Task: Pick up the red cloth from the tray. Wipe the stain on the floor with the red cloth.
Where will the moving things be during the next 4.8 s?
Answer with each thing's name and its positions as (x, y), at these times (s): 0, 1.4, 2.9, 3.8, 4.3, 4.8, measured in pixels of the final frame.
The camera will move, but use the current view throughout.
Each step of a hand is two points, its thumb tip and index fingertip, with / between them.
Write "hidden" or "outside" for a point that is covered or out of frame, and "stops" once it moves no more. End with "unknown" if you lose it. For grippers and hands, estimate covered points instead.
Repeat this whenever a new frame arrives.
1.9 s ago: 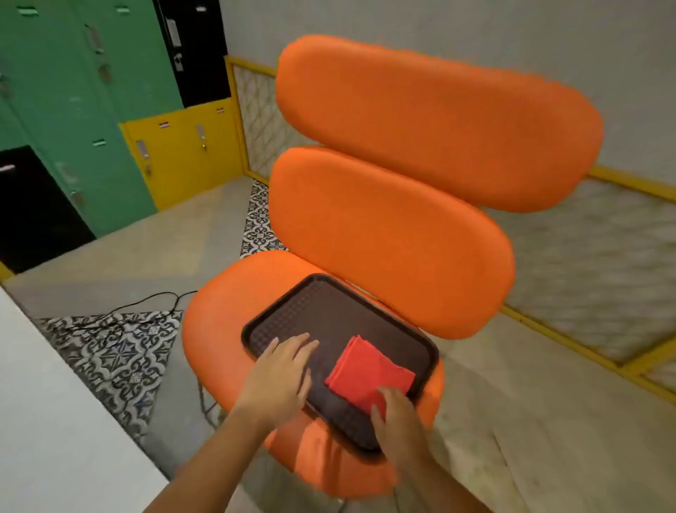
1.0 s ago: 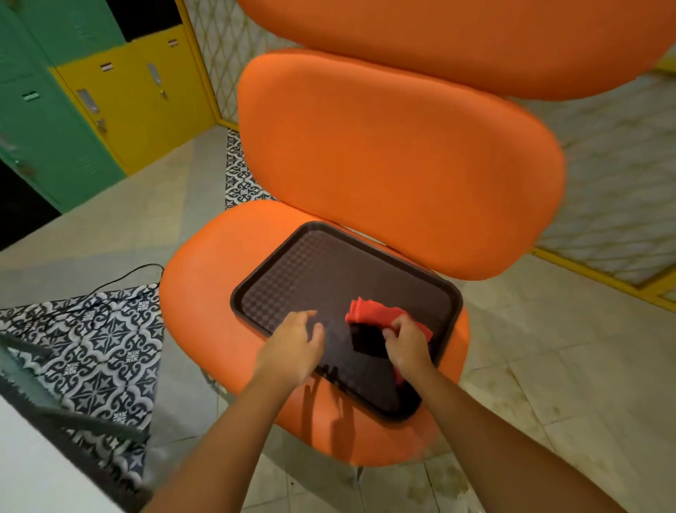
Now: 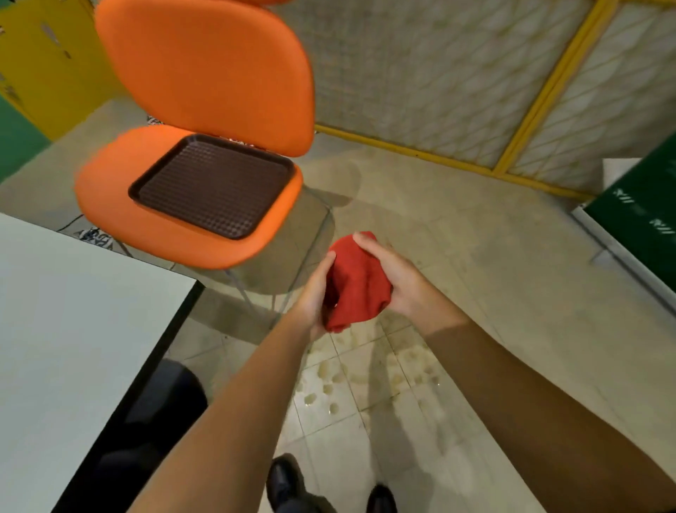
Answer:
red cloth: (356, 283) (355, 346) (401, 427) (390, 412) (395, 414) (398, 411)
left hand: (339, 255)/(353, 271) (351, 335)/(353, 328) (326, 406)/(329, 401) (343, 403)/(347, 399) (343, 397)/(349, 394) (340, 395)/(344, 392)
right hand: (351, 239)/(344, 249) (351, 340)/(358, 324) (390, 433)/(395, 415) (384, 426)/(388, 408) (390, 417)/(396, 400) (388, 418)/(391, 399)

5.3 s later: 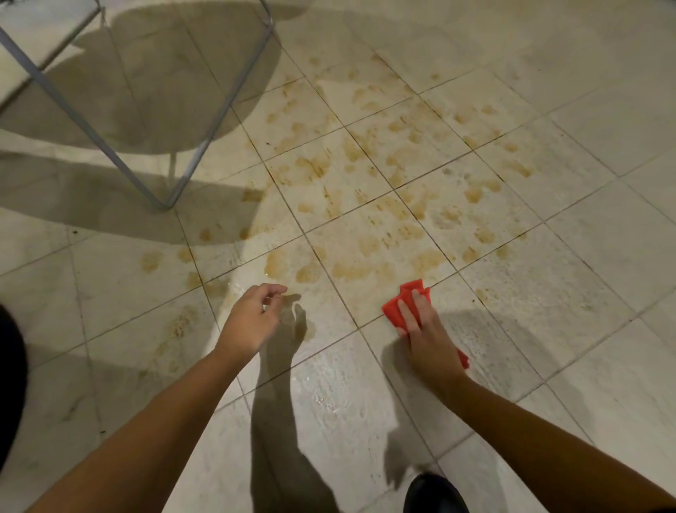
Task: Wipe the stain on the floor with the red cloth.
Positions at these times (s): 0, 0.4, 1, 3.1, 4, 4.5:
red cloth: (416, 315) (361, 330) (324, 332) (365, 362) (255, 360) (261, 337)
left hand: (279, 290)/(288, 286) (257, 275)/(269, 270) (230, 278)/(240, 270) (176, 335)/(187, 322) (124, 350)/(136, 335) (109, 355)/(121, 340)
right hand: (401, 343)/(403, 310) (360, 349)/(351, 322) (325, 363)/(308, 332) (351, 374)/(347, 338) (254, 401)/(229, 374) (258, 358)/(232, 334)

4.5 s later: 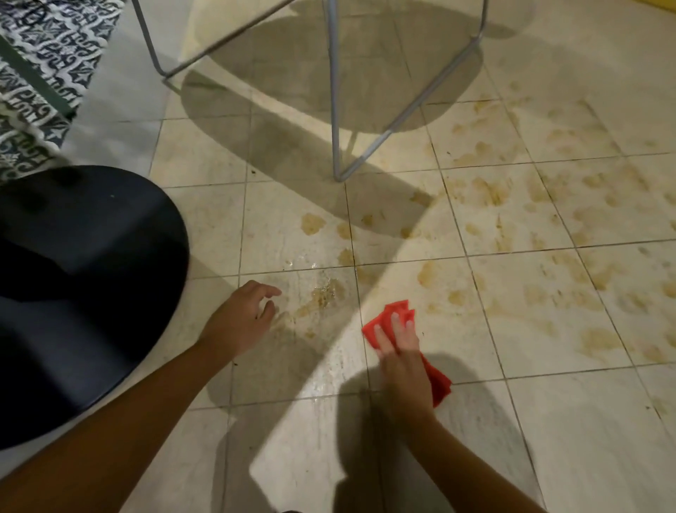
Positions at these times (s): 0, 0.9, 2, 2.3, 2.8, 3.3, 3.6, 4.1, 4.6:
red cloth: (399, 341) (294, 314) (346, 307) (291, 307) (318, 302) (314, 257) (280, 268) (312, 267) (349, 245)
left hand: (272, 299)/(281, 288) (243, 300)/(249, 288) (241, 297)/(248, 286) (233, 266)/(242, 257) (247, 221)/(255, 216) (241, 241)/(245, 234) (242, 238)/(249, 230) (247, 236)/(253, 229) (248, 237)/(254, 231)
right hand: (387, 359)/(371, 326) (296, 337)/(274, 313) (334, 321)/(326, 288) (290, 328)/(267, 296) (300, 331)/(287, 300) (315, 279)/(302, 242) (280, 302)/(258, 268) (304, 303)/(290, 260) (342, 260)/(333, 226)

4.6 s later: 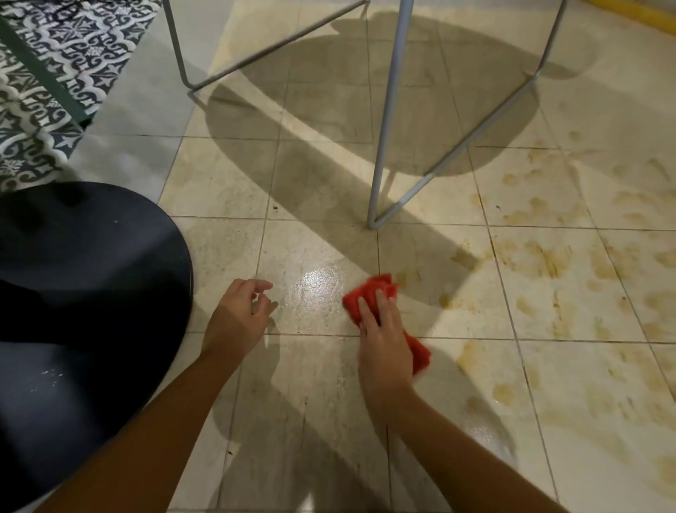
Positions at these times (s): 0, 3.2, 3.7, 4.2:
red cloth: (379, 312) hidden (458, 351) (458, 377)
left hand: (262, 293)/(270, 284) (339, 308)/(351, 300) (380, 320)/(393, 316) (406, 335)/(416, 331)

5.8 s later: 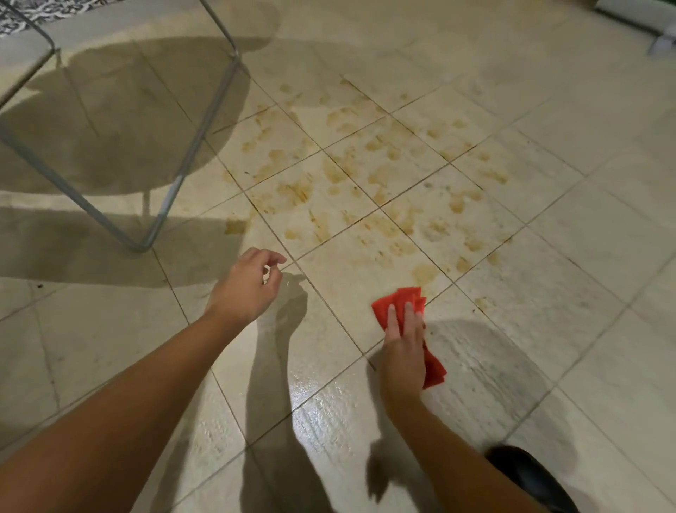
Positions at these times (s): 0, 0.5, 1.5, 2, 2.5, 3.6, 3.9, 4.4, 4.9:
red cloth: (406, 324) (413, 302) (443, 305) (497, 309) (474, 301) (502, 282) (483, 287) (461, 265) (500, 268)
left hand: (275, 263)/(285, 258) (299, 277)/(309, 271) (342, 273)/(353, 266) (385, 255)/(391, 248) (415, 262)/(413, 254) (498, 314)/(503, 261) (504, 294)/(472, 272) (475, 267)/(464, 244) (511, 278)/(521, 250)
right hand: (391, 346)/(394, 303) (407, 320)/(404, 284) (440, 316)/(441, 276) (486, 325)/(482, 296) (474, 256)/(466, 249) (538, 235)/(526, 230) (561, 243)/(548, 240) (554, 252)/(540, 249) (550, 241)/(538, 235)

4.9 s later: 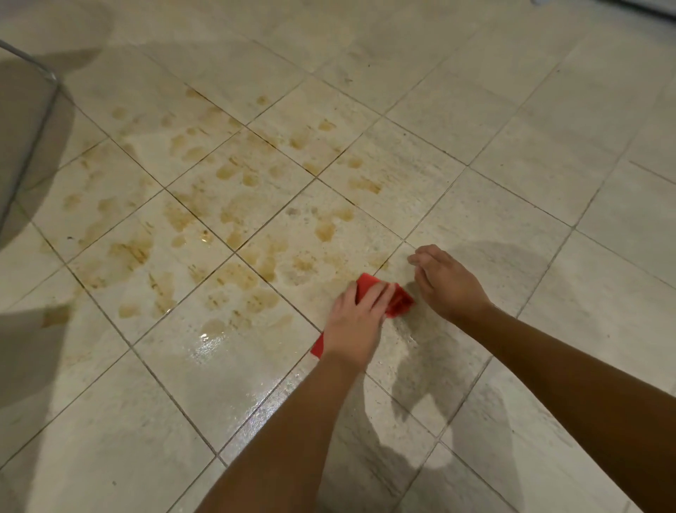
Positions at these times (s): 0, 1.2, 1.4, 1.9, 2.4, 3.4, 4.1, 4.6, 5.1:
red cloth: (372, 305) (389, 319) (365, 280) (362, 319) (322, 345) (269, 317) (231, 338) (257, 350) (198, 350)
left hand: (385, 315)/(392, 279) (403, 333)/(398, 302) (374, 278)/(370, 252) (370, 322)/(369, 299) (331, 342)/(322, 319) (269, 309)/(259, 287) (226, 315)/(208, 297) (257, 331)/(235, 315) (189, 317)/(174, 297)
right hand: (418, 265)/(410, 256) (430, 251)/(424, 244) (430, 247)/(425, 239) (405, 250)/(401, 243) (384, 271)/(379, 263) (356, 256)/(351, 253) (339, 253)/(338, 251) (319, 253)/(313, 246) (286, 245)/(279, 238)

